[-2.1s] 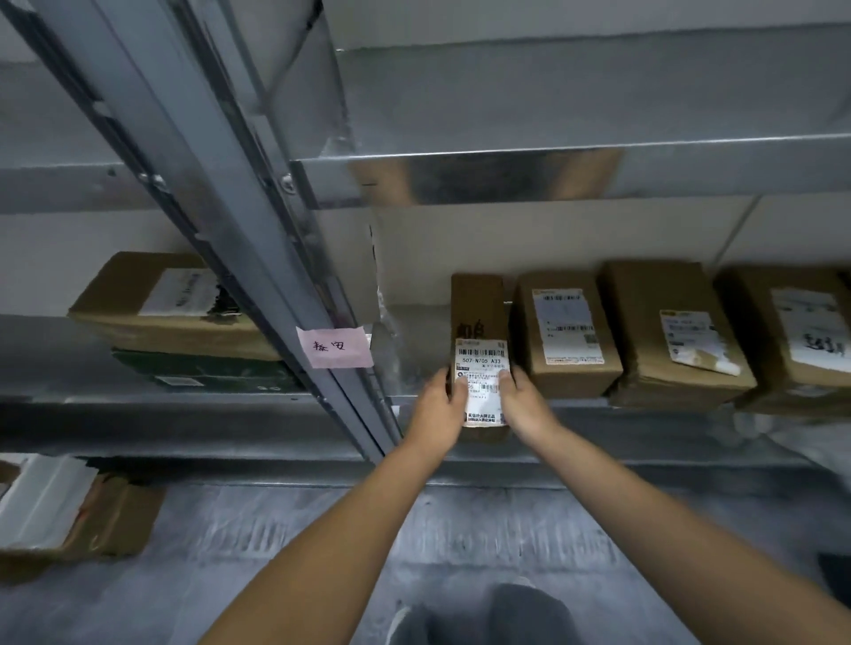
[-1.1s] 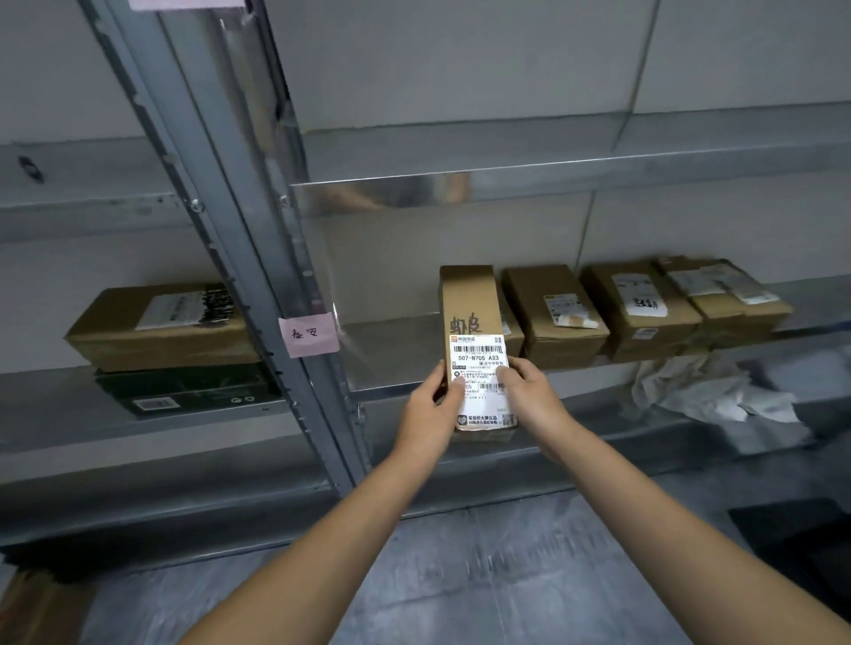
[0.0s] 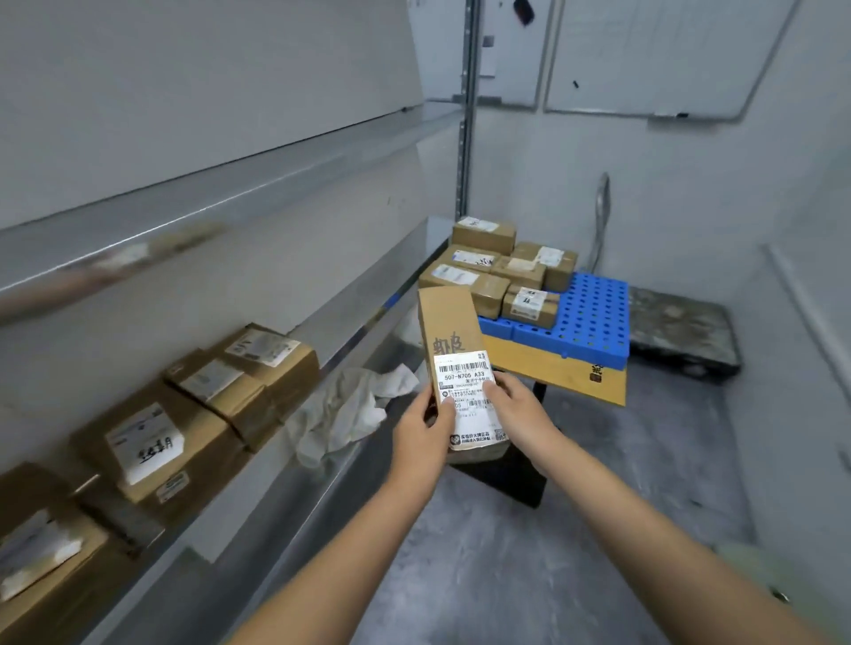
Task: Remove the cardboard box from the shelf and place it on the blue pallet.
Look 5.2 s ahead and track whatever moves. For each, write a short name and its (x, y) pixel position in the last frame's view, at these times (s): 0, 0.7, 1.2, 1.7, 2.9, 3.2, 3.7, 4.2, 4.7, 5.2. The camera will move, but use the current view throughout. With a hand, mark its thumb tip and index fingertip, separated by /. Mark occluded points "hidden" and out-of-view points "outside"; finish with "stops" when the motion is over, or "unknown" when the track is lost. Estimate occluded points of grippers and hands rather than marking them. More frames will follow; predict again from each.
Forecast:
long narrow cardboard box: (460, 370) (556, 303) (613, 263) (569, 248) (461, 274) (465, 267) stops
left hand: (452, 400)/(456, 377) (549, 312)/(553, 301) (623, 267)/(617, 259) (590, 252)/(583, 245) (484, 262)/(476, 263) (487, 256)/(480, 257) (483, 250)/(461, 257) (445, 384)/(404, 393) (343, 516)/(277, 533) outside
right hand: (486, 379)/(482, 372) (579, 308)/(574, 307) (639, 264)/(631, 264) (597, 244)/(587, 246) (483, 252)/(473, 257) (487, 244)/(476, 246) (484, 241)/(463, 238) (427, 338)/(388, 330) (326, 428)/(296, 421) (25, 531)/outside

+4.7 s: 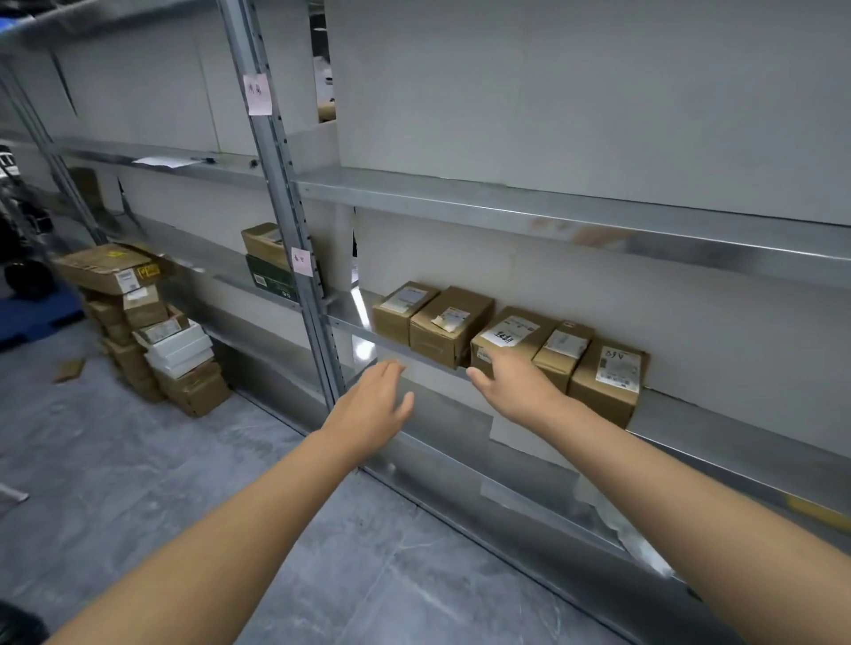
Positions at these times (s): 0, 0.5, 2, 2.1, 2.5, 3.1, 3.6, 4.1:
small cardboard box with bluish label: (404, 310) (404, 310) (400, 309) (399, 311) (390, 290) (442, 320) (685, 520) outside
left hand: (412, 389)/(405, 360) (392, 298)/(384, 279) (387, 291)/(390, 294) (385, 294)/(388, 297) (375, 276)/(379, 280) (425, 303)/(430, 304) (656, 476)/(662, 476) outside
right hand: (470, 368)/(483, 360) (425, 292)/(437, 286) (401, 298)/(408, 306) (400, 299)/(409, 306) (392, 280)/(398, 294) (449, 308)/(468, 316) (708, 518)/(742, 534) outside

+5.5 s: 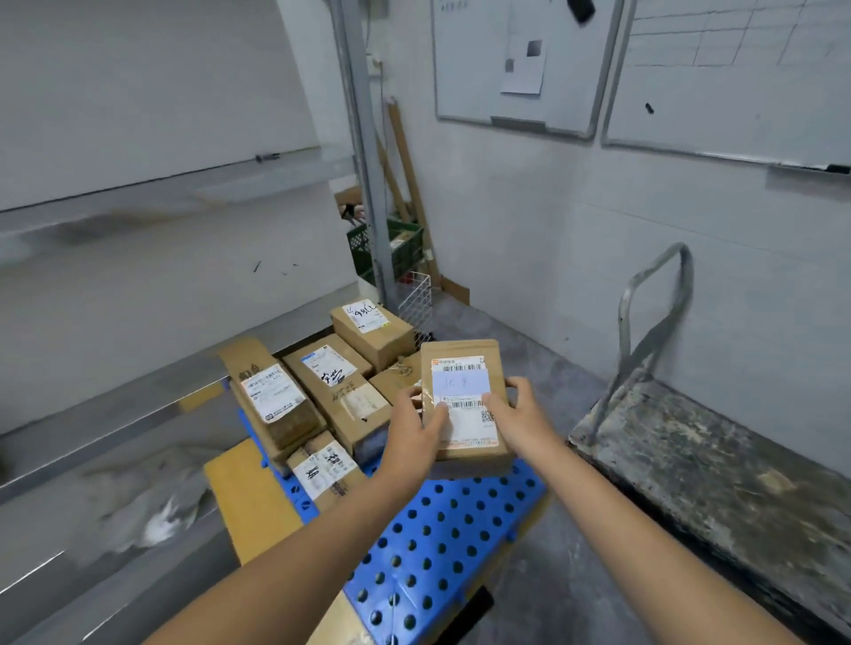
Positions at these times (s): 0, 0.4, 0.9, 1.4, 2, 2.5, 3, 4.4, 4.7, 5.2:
small cardboard box with bluish label: (464, 406) (385, 357) (320, 336) (318, 353) (317, 346) (313, 339) stops
left hand: (441, 400)/(426, 385) (363, 348)/(347, 342) (302, 327)/(296, 320) (305, 336)/(292, 333) (292, 339)/(275, 334) (72, 440)/(8, 438) outside outside outside outside
right hand: (484, 393)/(498, 383) (398, 333)/(403, 321) (331, 298)/(331, 301) (335, 319)/(327, 318) (302, 305)/(289, 299) (129, 371)/(115, 349) outside outside outside outside

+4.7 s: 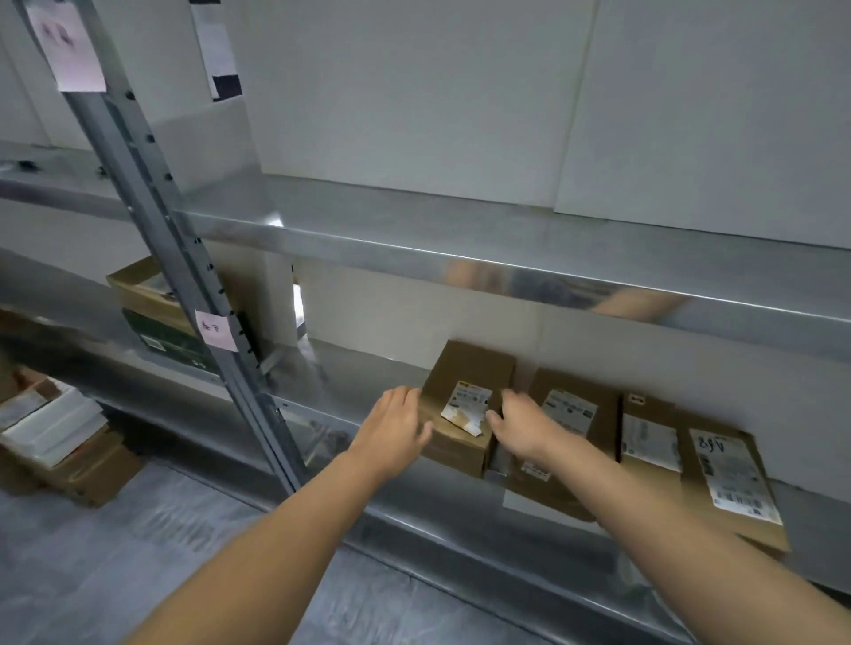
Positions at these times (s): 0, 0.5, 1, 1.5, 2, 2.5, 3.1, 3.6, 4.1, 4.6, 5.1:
large cardboard box with torn yellow-marked label: (465, 404) (466, 399) (459, 403) (417, 454) (485, 505) outside hidden hidden hidden hidden outside
left hand: (432, 415)/(419, 384) (444, 391)/(437, 376) (433, 389)/(438, 381) (381, 447)/(384, 432) (439, 493)/(439, 460) outside/(728, 613) unknown
right hand: (488, 409)/(494, 406) (479, 393)/(505, 379) (471, 394)/(484, 393) (444, 443)/(458, 433) (531, 506)/(542, 484) outside unknown

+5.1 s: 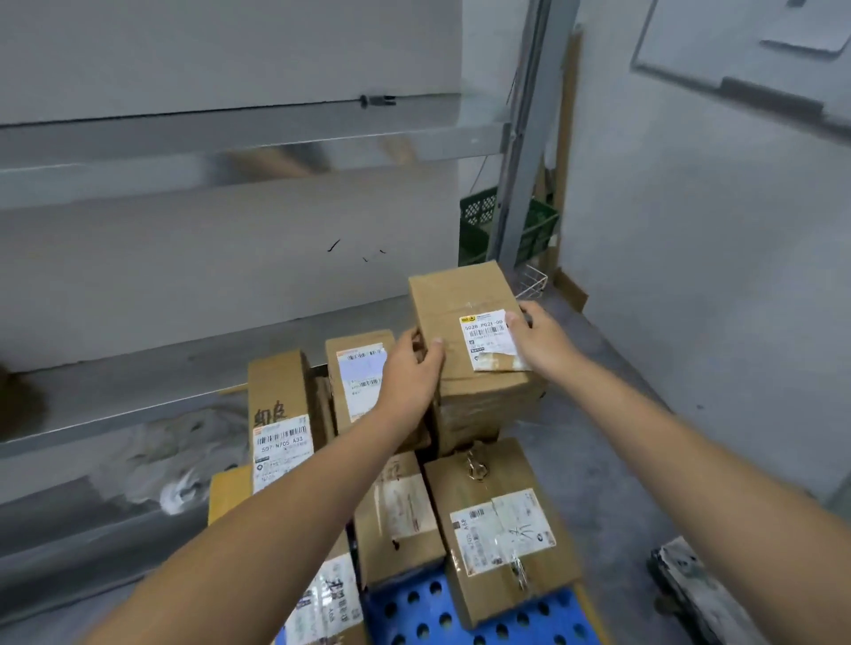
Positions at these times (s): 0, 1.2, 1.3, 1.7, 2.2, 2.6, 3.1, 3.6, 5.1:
large cardboard box with torn yellow-marked label: (475, 339) (446, 349) stops
left hand: (439, 335)/(429, 325) (307, 369)/(275, 339) (228, 425)/(191, 378) outside unknown
right hand: (509, 310)/(508, 307) (401, 310)/(409, 291) (301, 350)/(321, 320) outside unknown

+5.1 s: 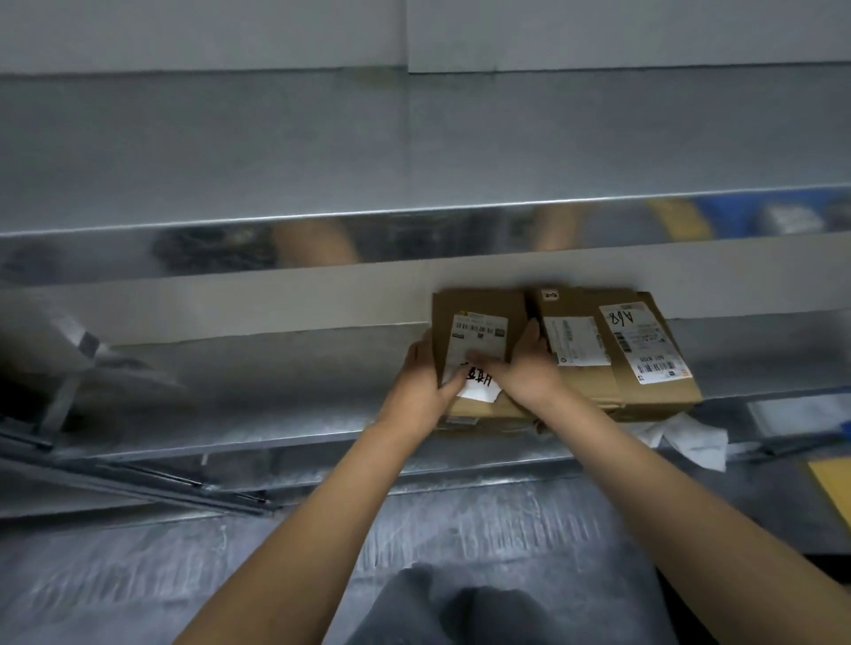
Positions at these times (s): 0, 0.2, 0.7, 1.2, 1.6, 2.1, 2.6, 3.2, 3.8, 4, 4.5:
wide cardboard box with black handwriting on label: (480, 356) (479, 357) (481, 379) outside outside outside outside outside outside outside outside
left hand: (471, 364)/(452, 335) (466, 359)/(449, 340) (456, 393)/(442, 361) outside outside outside outside outside outside outside outside
right hand: (465, 352)/(527, 317) (464, 353)/(516, 328) (504, 368)/(534, 339) outside outside outside outside outside outside outside outside

